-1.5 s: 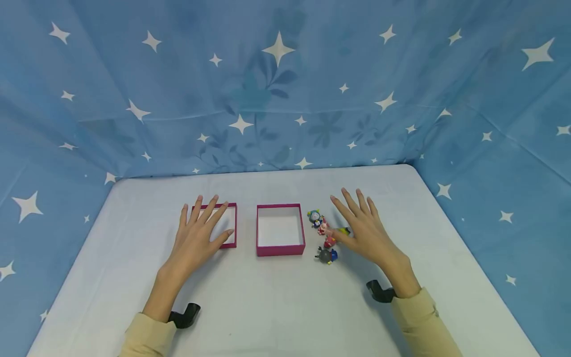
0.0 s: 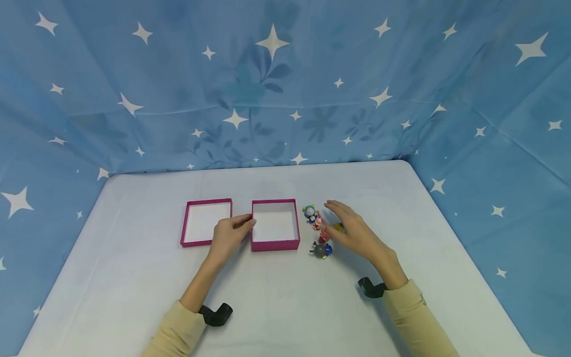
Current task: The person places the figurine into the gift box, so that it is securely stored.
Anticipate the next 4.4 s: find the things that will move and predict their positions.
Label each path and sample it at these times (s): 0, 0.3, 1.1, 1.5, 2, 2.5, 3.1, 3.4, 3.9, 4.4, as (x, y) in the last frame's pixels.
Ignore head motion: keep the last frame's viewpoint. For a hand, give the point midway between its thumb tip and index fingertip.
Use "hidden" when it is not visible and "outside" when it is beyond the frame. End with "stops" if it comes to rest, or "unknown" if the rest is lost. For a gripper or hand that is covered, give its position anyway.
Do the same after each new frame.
right hand: (329, 217) (327, 217) (330, 222) (336, 227) (337, 227) (335, 227) (335, 232) (335, 232) (335, 230) (333, 224)

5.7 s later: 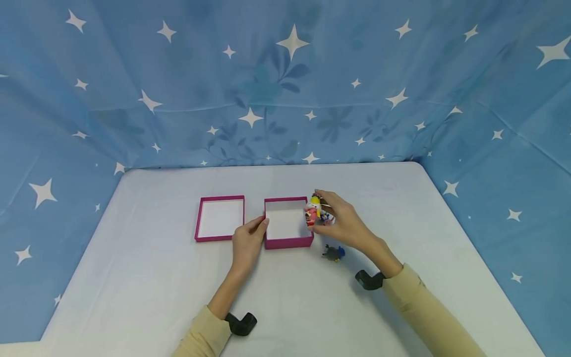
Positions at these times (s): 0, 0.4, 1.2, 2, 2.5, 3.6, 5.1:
yellow-haired figurine in pink: (313, 210) (297, 215) (278, 220) (273, 230) stops
right hand: (315, 211) (299, 214) (279, 222) (275, 229) (273, 231) (279, 221) (335, 216)

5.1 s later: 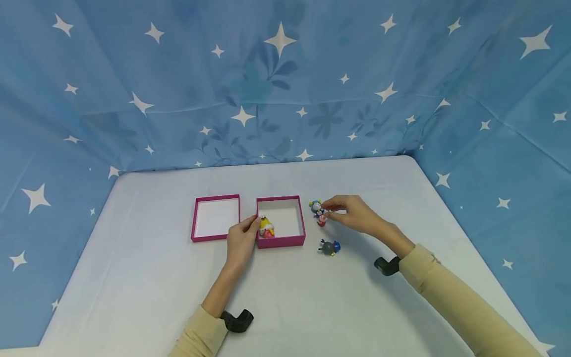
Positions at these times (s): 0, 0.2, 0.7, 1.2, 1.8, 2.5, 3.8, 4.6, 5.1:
penguin figurine with green earmuffs: (318, 209) (318, 209) (318, 208) (319, 209) (321, 207) (319, 199) (290, 210) (278, 225) (276, 222)
right hand: (329, 212) (330, 210) (329, 205) (324, 209) (324, 209) (322, 200) (292, 212) (280, 225) (277, 223)

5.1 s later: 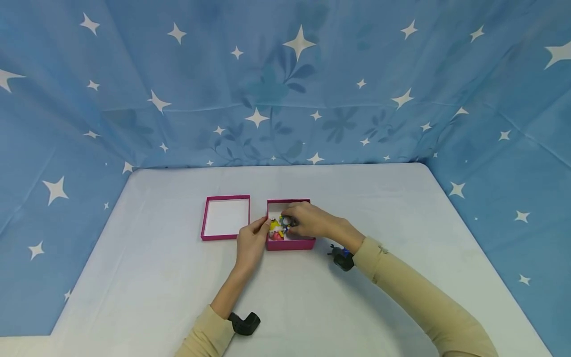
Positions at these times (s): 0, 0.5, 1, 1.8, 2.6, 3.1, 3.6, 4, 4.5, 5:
small red and pink figurine: (332, 229) (332, 229) (332, 229) (332, 229) (332, 229) (334, 231) (338, 236) (341, 234) stops
right hand: (288, 225) (288, 226) (289, 225) (305, 213) (335, 220) (336, 230) (339, 235) (342, 236) stops

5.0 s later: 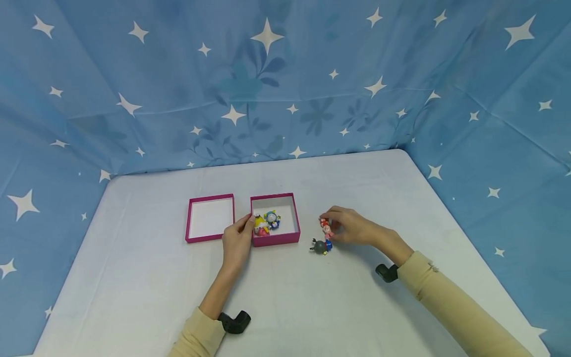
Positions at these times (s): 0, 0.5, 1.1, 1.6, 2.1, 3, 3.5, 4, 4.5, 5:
small red and pink figurine: (327, 228) (327, 225) (321, 214) (307, 210) (288, 212) (280, 221) (277, 228) (273, 231) (281, 233) hidden
right hand: (328, 229) (328, 226) (323, 216) (309, 212) (290, 213) (282, 223) (279, 230) (278, 232) (287, 218) (310, 223)

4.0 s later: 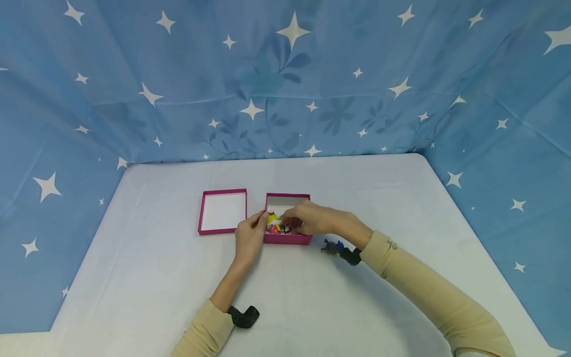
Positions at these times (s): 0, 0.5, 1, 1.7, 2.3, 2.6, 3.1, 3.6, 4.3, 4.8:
gray and blue figurine: (333, 248) (333, 248) (333, 248) (334, 246) (334, 247) (335, 248) (336, 249) (334, 248) (333, 243) (333, 229)
right hand: (291, 230) (301, 217) (324, 223) (334, 246) (338, 248) (341, 250) (339, 252) (335, 251) (335, 244) (336, 231)

